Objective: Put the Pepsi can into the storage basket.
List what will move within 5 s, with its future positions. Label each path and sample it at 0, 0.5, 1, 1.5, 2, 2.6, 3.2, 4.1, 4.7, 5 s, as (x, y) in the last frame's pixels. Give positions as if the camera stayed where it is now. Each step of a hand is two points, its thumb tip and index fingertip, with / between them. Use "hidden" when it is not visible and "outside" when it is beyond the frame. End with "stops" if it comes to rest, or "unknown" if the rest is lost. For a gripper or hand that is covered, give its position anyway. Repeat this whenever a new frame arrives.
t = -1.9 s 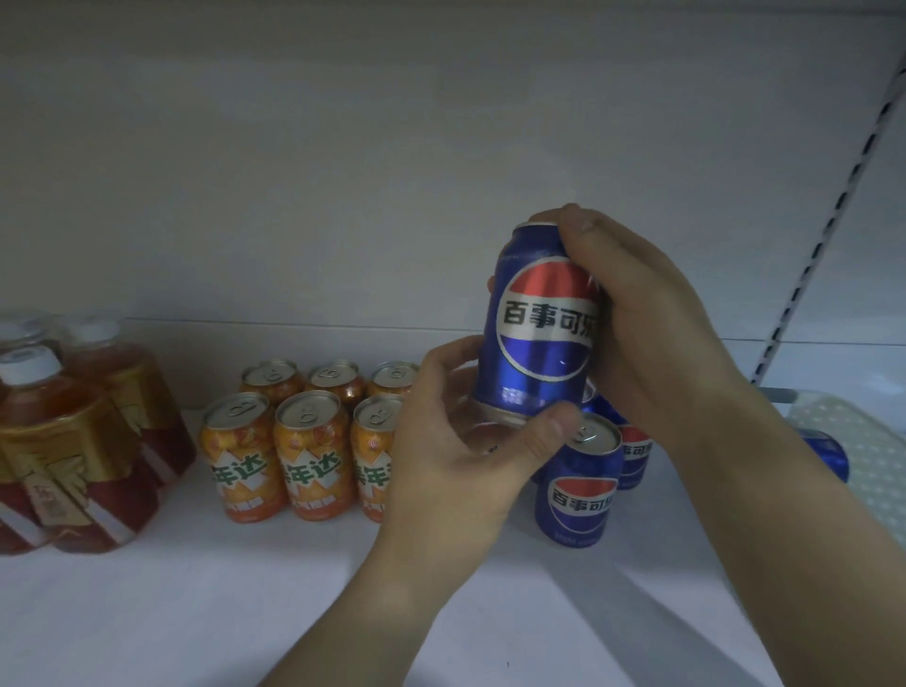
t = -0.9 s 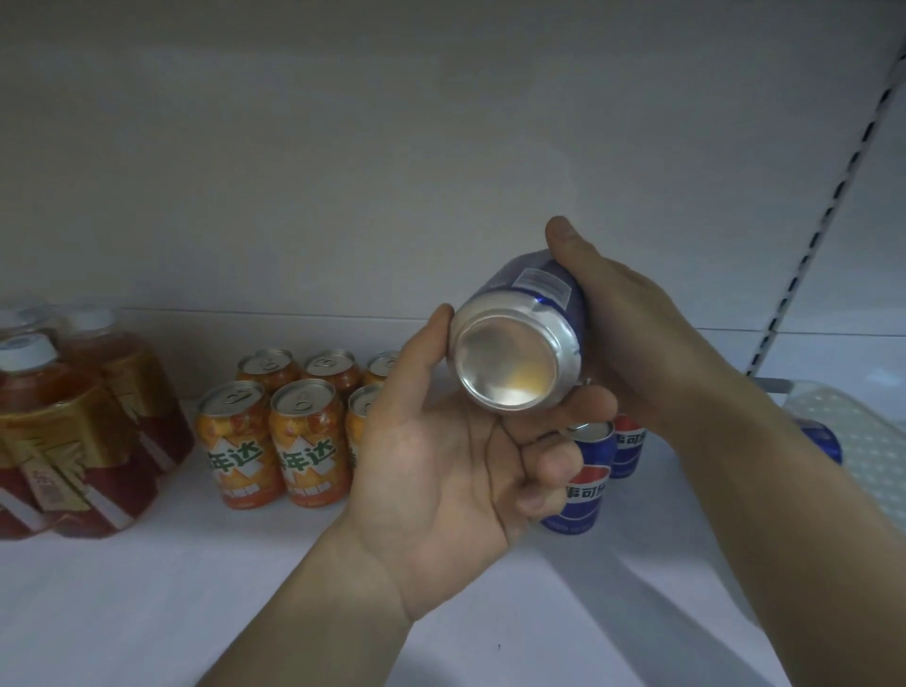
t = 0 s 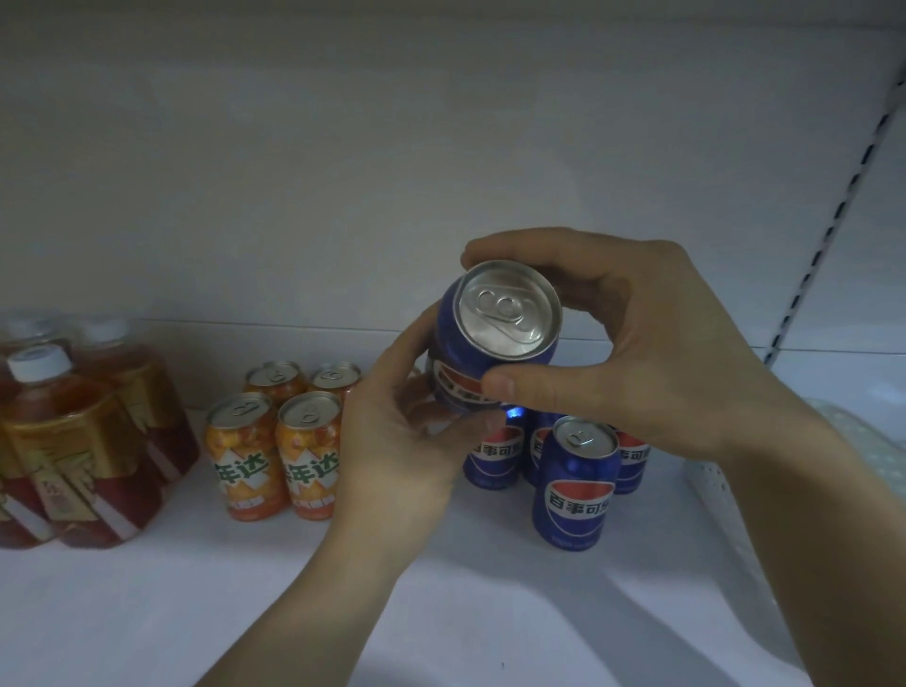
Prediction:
blue Pepsi can: (494, 334) (525, 367) (512, 430) (508, 464) (506, 481) stops
blue Pepsi can: (493, 448) (493, 448) (493, 448) (493, 448) (493, 448) (493, 448) (493, 448) (508, 324) (538, 319) (538, 324)
left hand: (504, 419)/(460, 316) (553, 437)/(486, 339) (534, 493)/(490, 418) (528, 528)/(493, 464) (535, 530)/(500, 470) (464, 409)/(484, 385) (466, 397)/(513, 397) (540, 398)/(451, 303) (571, 404)/(512, 334) (485, 351)/(558, 355)
right hand: (494, 378)/(479, 251) (514, 284)/(515, 230) (480, 372)/(490, 329) (481, 423)/(484, 388) (482, 446)/(479, 396) (496, 366)/(484, 353) (473, 395)/(487, 321) (553, 241)/(525, 226) (585, 193)/(533, 231) (568, 201)/(521, 237)

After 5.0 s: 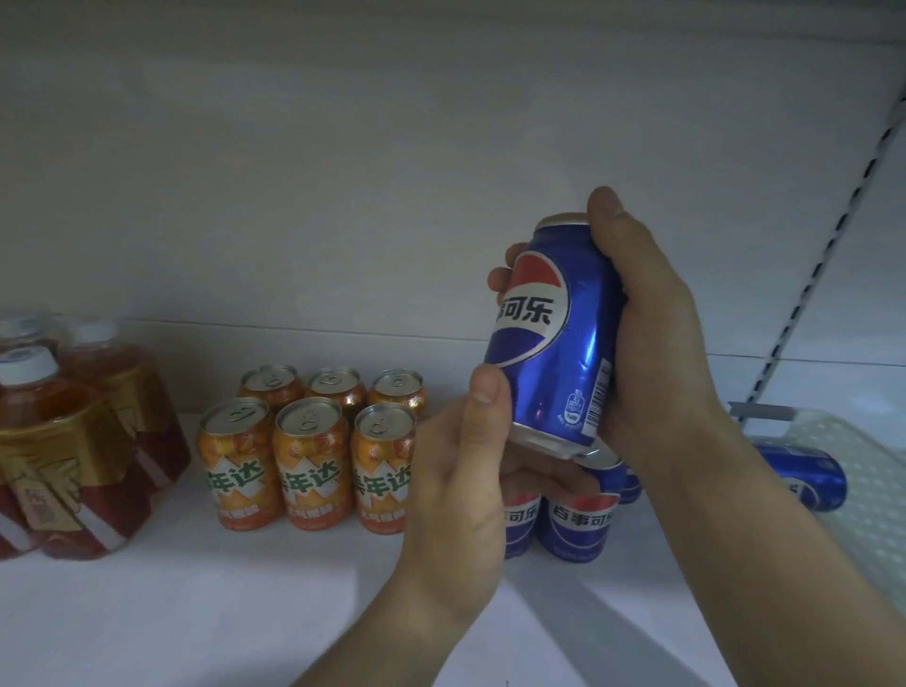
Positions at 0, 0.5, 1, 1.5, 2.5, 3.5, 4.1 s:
blue Pepsi can: (555, 334) (545, 327) (557, 325) (587, 322) (555, 333) (561, 348) (550, 353)
left hand: (506, 363)/(574, 366) (601, 425)/(479, 329) (584, 434)/(499, 355) (602, 429)/(535, 352) (557, 395)/(535, 353) (555, 401)/(516, 356) (527, 390)/(509, 352)
right hand: (587, 208)/(536, 244) (589, 211)/(543, 235) (618, 202)/(557, 230) (622, 217)/(558, 234) (592, 220)/(533, 241) (586, 232)/(532, 250) (570, 254)/(528, 247)

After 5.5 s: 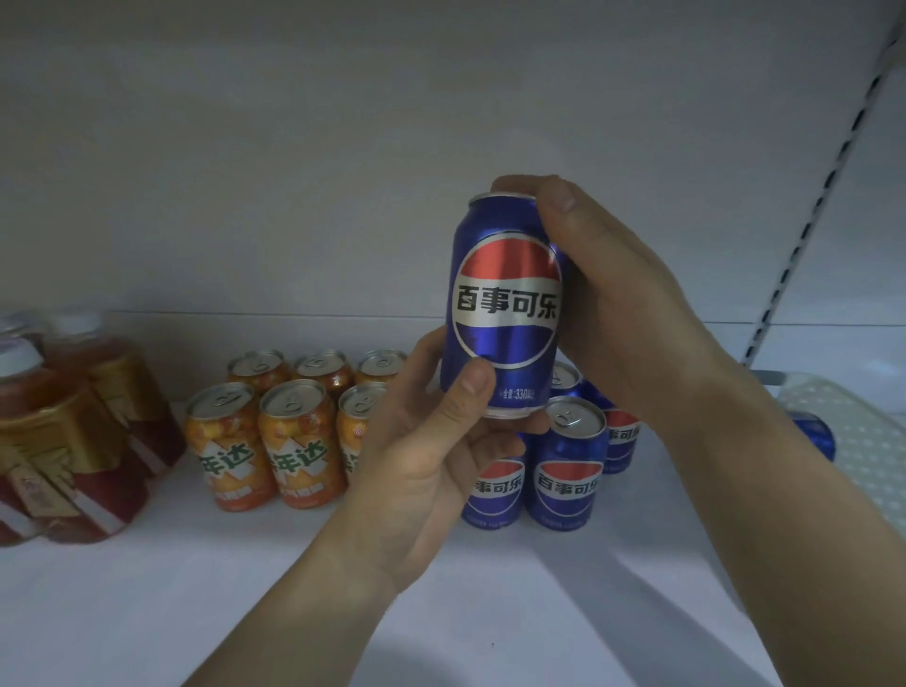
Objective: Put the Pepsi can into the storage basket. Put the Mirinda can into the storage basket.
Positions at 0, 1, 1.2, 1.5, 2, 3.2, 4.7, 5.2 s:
blue Pepsi can: (504, 305) (445, 288) (430, 290) (415, 309) (442, 262) (785, 308) (828, 491) (828, 491)
left hand: (490, 368)/(498, 322) (408, 337)/(412, 286) (376, 315)/(410, 286) (464, 365)/(371, 257) (400, 321)/(446, 304) (680, 459)/(715, 450) (739, 440)/(742, 434) (386, 339)/(414, 331)
right hand: (541, 209)/(499, 201) (431, 354)/(438, 217) (451, 366)/(465, 219) (458, 378)/(480, 259) (431, 325)/(479, 156) (725, 377)/(760, 251) (784, 449)/(754, 380) (494, 387)/(486, 329)

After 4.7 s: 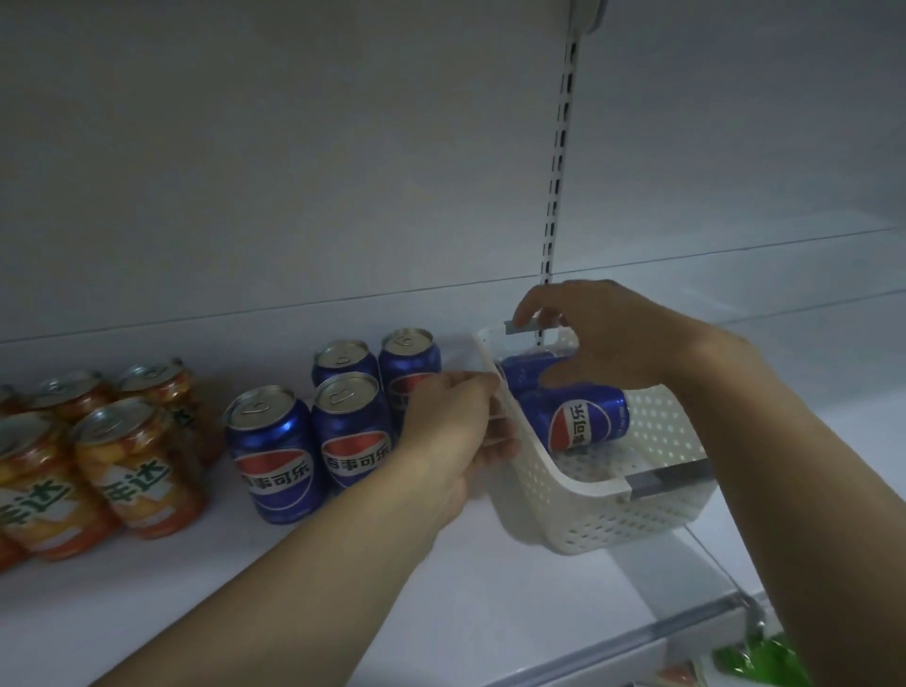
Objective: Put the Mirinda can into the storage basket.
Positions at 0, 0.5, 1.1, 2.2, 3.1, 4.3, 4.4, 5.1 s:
orange Mirinda can: (140, 467) (140, 467) (119, 477) (146, 312) (172, 305) (213, 304) (218, 304) (185, 308)
left hand: (496, 383)/(499, 377) (62, 350)/(93, 335) outside (206, 379)/(40, 285) (238, 379)/(109, 288) (216, 355)/(234, 327) (256, 380)/(228, 329) (265, 392)/(154, 326)
right hand: (540, 382)/(512, 326) (220, 379)/(208, 319) (70, 442)/(89, 408) (167, 228)/(167, 203) (162, 205)/(164, 179) (176, 178)/(175, 190) (187, 179)/(172, 189) (166, 193)/(156, 195)

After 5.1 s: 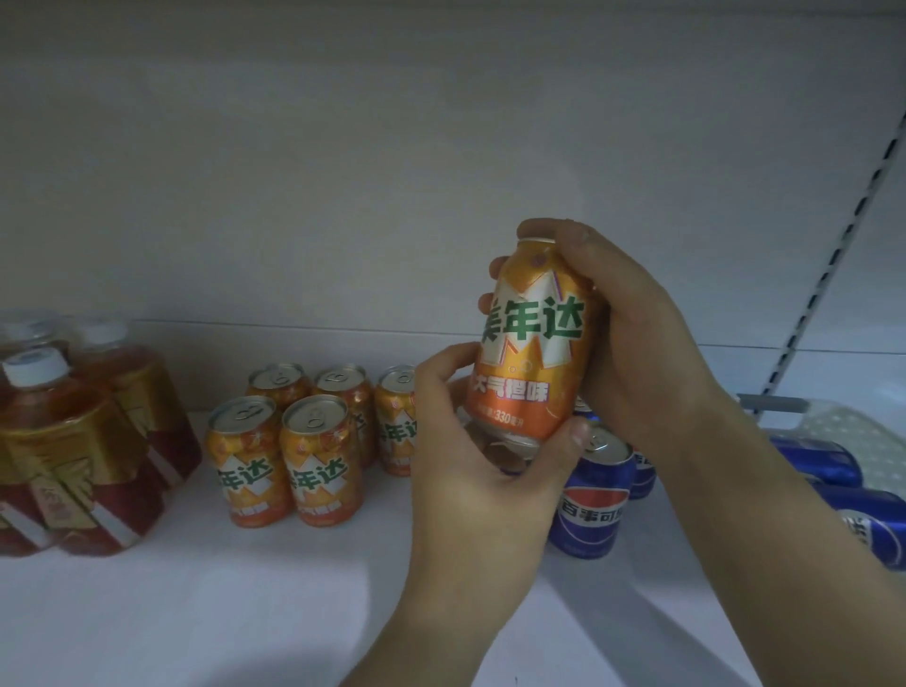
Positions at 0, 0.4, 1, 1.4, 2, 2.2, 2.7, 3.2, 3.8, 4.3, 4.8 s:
orange Mirinda can: (532, 343) (535, 337) (527, 360) (543, 342) (540, 334) (544, 329) (518, 349) (541, 337) (531, 341) (529, 342) (487, 304)
left hand: (595, 438)/(511, 356) (588, 419)/(516, 350) (583, 438)/(501, 354) (600, 417)/(535, 350) (586, 409)/(518, 351) (593, 408)/(513, 336) (591, 436)/(469, 341) (574, 400)/(514, 351) (575, 421)/(500, 343) (545, 406)/(501, 338) (485, 382)/(454, 304)
right hand: (559, 242)/(518, 238) (546, 254)/(523, 233) (548, 261)/(507, 234) (541, 256)/(517, 229) (549, 244)/(517, 227) (560, 247)/(525, 223) (539, 259)/(503, 241) (563, 244)/(527, 227) (545, 252)/(518, 232) (552, 251)/(508, 234) (460, 381)/(482, 234)

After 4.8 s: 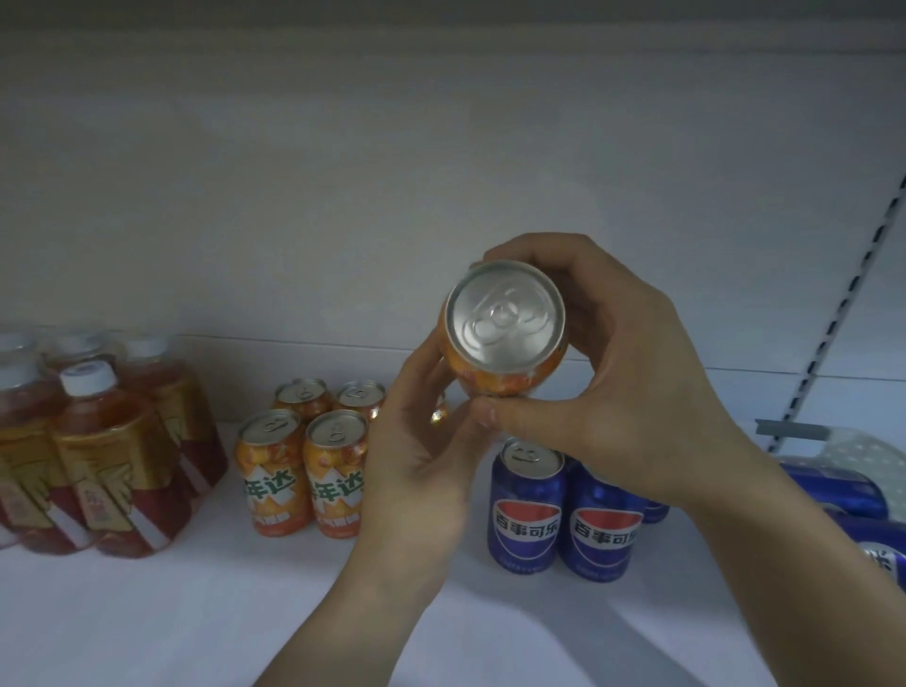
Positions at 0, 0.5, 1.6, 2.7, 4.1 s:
orange Mirinda can: (503, 329) (490, 332) (472, 353) (407, 476) (399, 484)
left hand: (500, 402)/(472, 327) (481, 394)/(480, 345) (420, 376)/(473, 359) (395, 561)/(406, 532) (376, 535)/(398, 514)
right hand: (476, 402)/(498, 265) (462, 398)/(502, 263) (540, 286)/(524, 243) (396, 444)/(411, 371) (430, 398)/(407, 379)

